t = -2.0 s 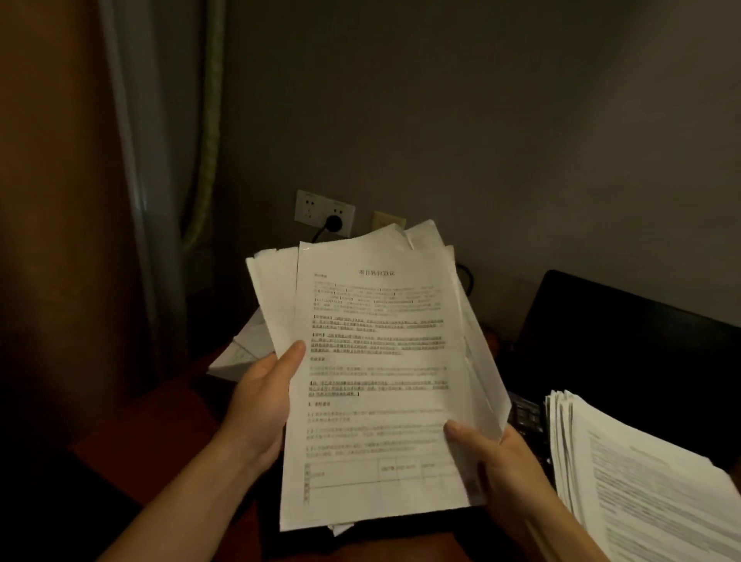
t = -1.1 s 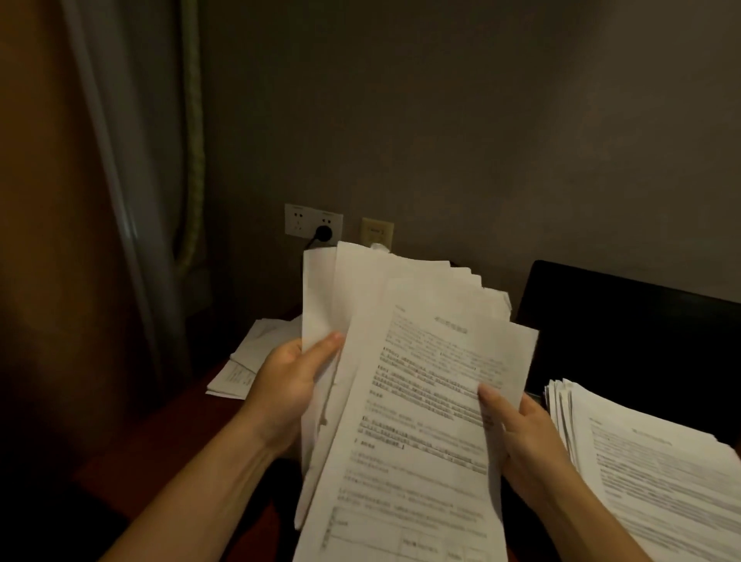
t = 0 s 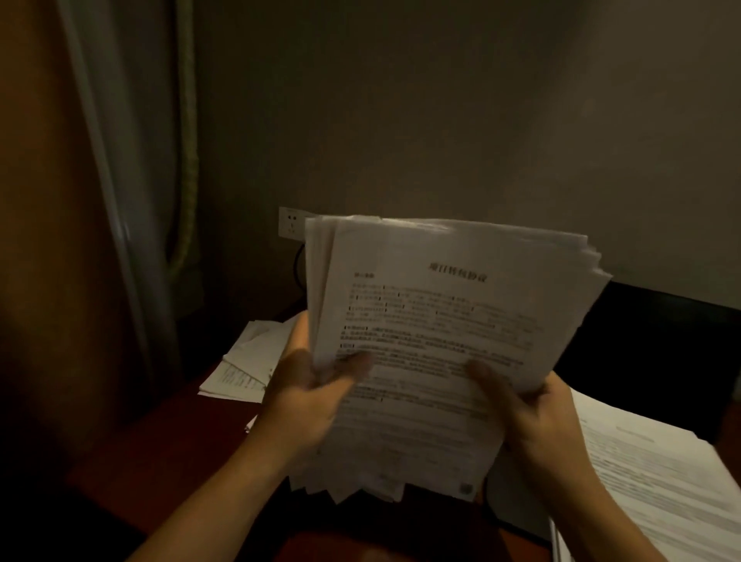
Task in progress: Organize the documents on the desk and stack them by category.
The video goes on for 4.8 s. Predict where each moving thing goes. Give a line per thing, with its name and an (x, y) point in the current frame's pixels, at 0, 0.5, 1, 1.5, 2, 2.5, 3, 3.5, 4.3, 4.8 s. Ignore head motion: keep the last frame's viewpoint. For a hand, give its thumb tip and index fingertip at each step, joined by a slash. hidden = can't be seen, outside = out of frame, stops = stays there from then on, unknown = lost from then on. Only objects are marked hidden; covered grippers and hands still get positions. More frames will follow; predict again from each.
thick bundle of printed agreements: (431, 353) (464, 403) (635, 523) (618, 534) (645, 503) stops
stapled printed agreements: hidden (313, 387) (313, 387) (313, 387) (313, 387) (313, 387) (379, 427) (377, 421) (373, 422) (368, 349)
left hand: (370, 363)/(351, 315) (397, 376)/(387, 319) (597, 484)/(617, 415) (606, 498)/(593, 475) (477, 443)/(458, 406) (328, 380)/(302, 352) (327, 380)/(293, 365) (324, 366)/(324, 329) (237, 319)/(251, 344) (271, 355)/(290, 336)
right hand: (473, 370)/(474, 348) (511, 429)/(517, 396) (731, 526)/outside (722, 529)/(716, 516) (550, 451)/(538, 441) (428, 397)/(419, 387) (356, 388)/(339, 326) (345, 366)/(333, 279) (372, 359)/(362, 345) (422, 323)/(411, 306)

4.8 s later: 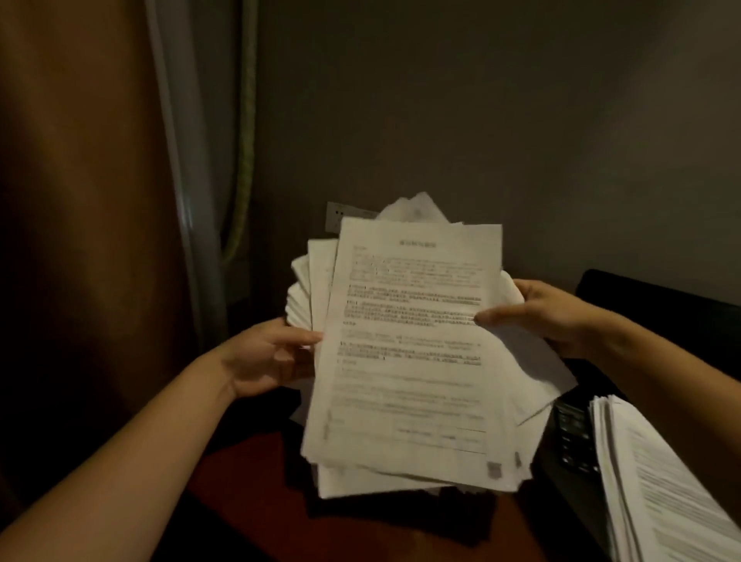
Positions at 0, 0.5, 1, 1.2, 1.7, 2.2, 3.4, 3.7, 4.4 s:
stapled printed agreements: (415, 348) (398, 420) (401, 424) (401, 418) (405, 423) (402, 419) stops
left hand: (331, 346)/(344, 329) (400, 439)/(408, 407) (411, 468)/(409, 413) (417, 452)/(407, 409) (416, 502)/(429, 452) (420, 502)/(431, 439) (396, 473)/(422, 412) (388, 438)/(399, 377) (384, 467)/(391, 461)
right hand: (480, 326)/(467, 308) (487, 419)/(499, 433) (472, 466)/(485, 438) (459, 480)/(468, 430) (442, 476)/(474, 413) (446, 471)/(478, 410) (458, 484)/(480, 410) (454, 478)/(480, 410) (453, 472)/(467, 438)

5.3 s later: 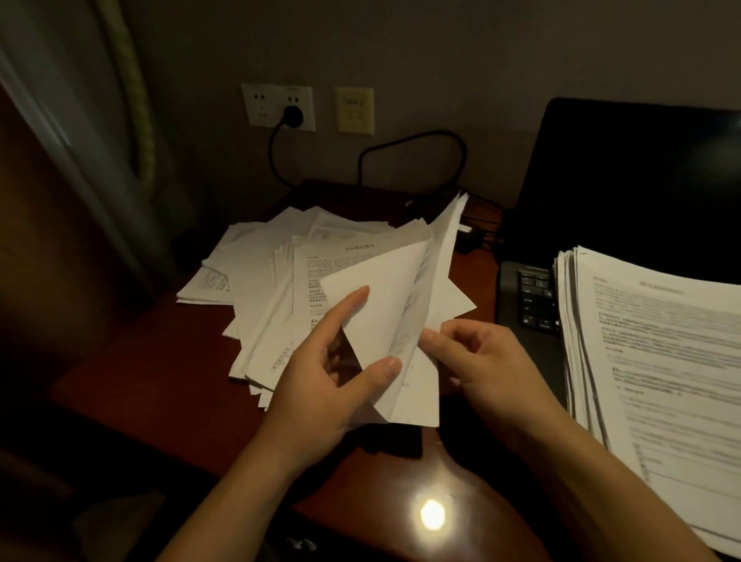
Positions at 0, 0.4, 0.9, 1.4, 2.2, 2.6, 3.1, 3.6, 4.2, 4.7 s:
stapled printed agreements: (373, 319) (361, 313) (378, 290) (360, 194) (381, 289) (412, 219) (599, 348) (693, 406) (667, 375) (667, 375)
left hand: (396, 368)/(374, 291) (419, 371)/(338, 275) (319, 304)/(280, 253) (292, 215)/(285, 175) (299, 234)/(286, 206) (323, 237)/(297, 173) (552, 305)/(577, 230) (636, 354)/(675, 316) (634, 353)/(599, 307) (447, 331)/(439, 295)
right hand: (419, 325)/(421, 361) (446, 296)/(405, 319) (439, 318)/(436, 296) (465, 285)/(467, 253) (433, 258)/(450, 221) (462, 246)/(460, 216) (713, 332)/(721, 290) outside outside (520, 337)/(509, 333)

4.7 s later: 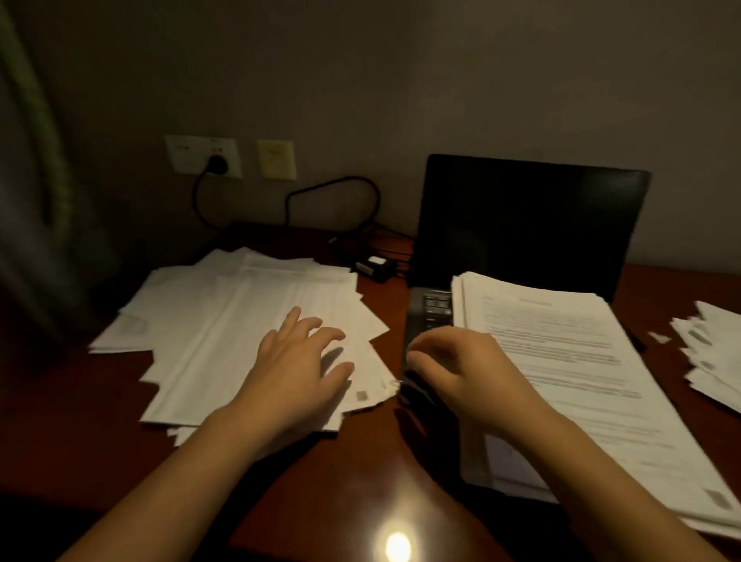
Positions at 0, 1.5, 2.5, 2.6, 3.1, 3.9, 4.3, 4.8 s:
bundle of printed table sheets: (266, 342) (249, 341) (250, 343) (249, 343) (249, 343) (256, 343) (297, 361) (306, 304)
left hand: (353, 352)/(348, 321) (242, 364)/(245, 302) (275, 389)/(269, 328) (266, 374)/(266, 321) (264, 380)/(267, 325) (254, 373)/(229, 295) (260, 354)/(259, 312) (218, 300)/(225, 281)
right hand: (407, 350)/(401, 348) (309, 373)/(329, 316) (305, 373)/(331, 313) (312, 377)/(332, 315) (309, 373)/(333, 316) (342, 317)/(327, 339) (336, 355)/(340, 335) (349, 315)/(337, 319)

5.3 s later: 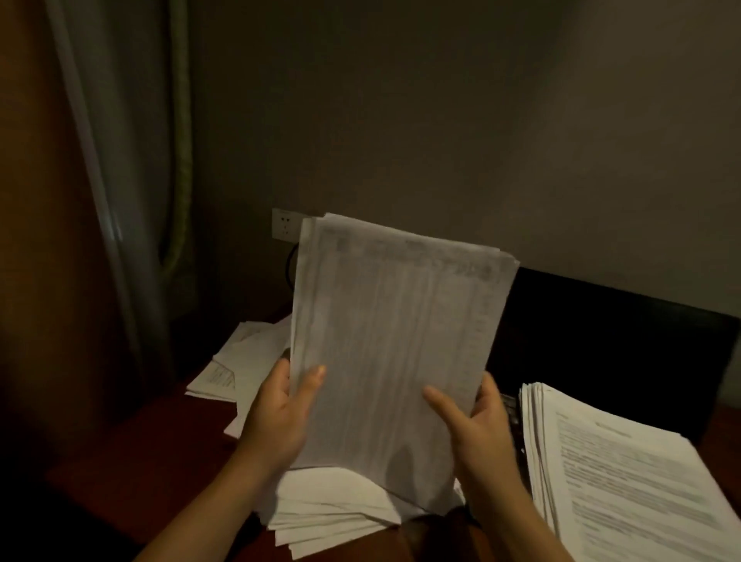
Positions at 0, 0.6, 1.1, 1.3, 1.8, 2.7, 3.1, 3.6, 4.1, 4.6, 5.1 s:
bundle of printed table sheets: (391, 353) (485, 445) (652, 541) (635, 540) (637, 511) stops
thin bundle of printed agreements: hidden hidden hidden hidden hidden (417, 460) (440, 355) (456, 344) (360, 427) stops
left hand: (323, 361)/(324, 354) (418, 406)/(415, 362) (592, 498)/(586, 448) (581, 505)/(578, 472) (546, 506)/(538, 454) (332, 436)/(331, 401) (329, 434)/(328, 401) (322, 348)/(313, 332) (399, 474)/(399, 428) (372, 477)/(381, 424) (381, 515)/(390, 451)
right hand: (421, 385)/(447, 360) (542, 450)/(550, 420) (739, 549)/outside (724, 557)/outside (624, 504)/(621, 486) (405, 446)/(412, 446) (499, 377)/(488, 378) (523, 387)/(512, 381) (421, 455)/(431, 423) (397, 474)/(422, 416) (400, 476)/(428, 417)

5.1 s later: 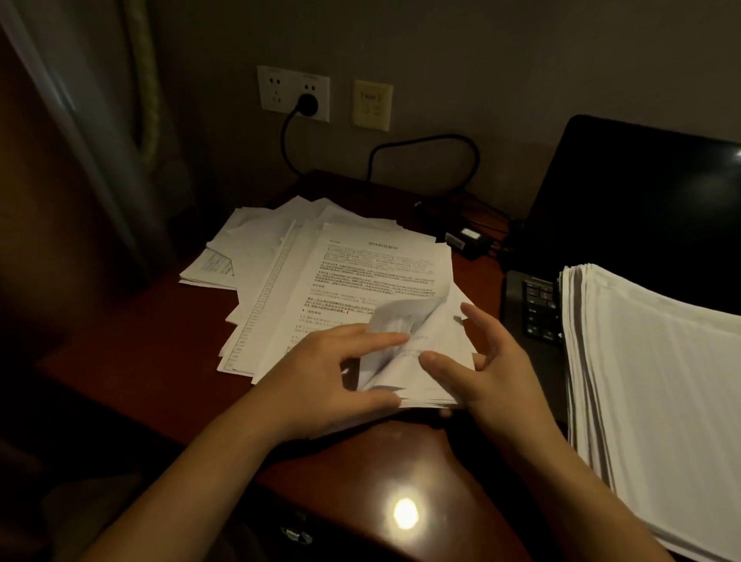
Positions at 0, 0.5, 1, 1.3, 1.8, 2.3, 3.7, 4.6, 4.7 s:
thin bundle of printed agreements: (373, 311) (400, 324) (404, 354) (415, 358) (435, 335) (444, 349) (504, 225) (592, 326) (633, 344)
left hand: (405, 397)/(415, 334) (380, 364)/(384, 281) (345, 310)/(321, 259) (356, 314)/(346, 261) (331, 280)/(316, 244) (364, 276)/(345, 246) (458, 215)/(450, 173) (522, 294)/(517, 240) (550, 307)/(546, 243)
right hand: (425, 360)/(458, 300) (475, 311)/(462, 305) (464, 357)/(465, 325) (463, 355)/(469, 326) (490, 342)/(488, 330) (505, 349)/(502, 334) (540, 254)/(556, 220) (656, 344)/(648, 313) (709, 361)/(705, 331)

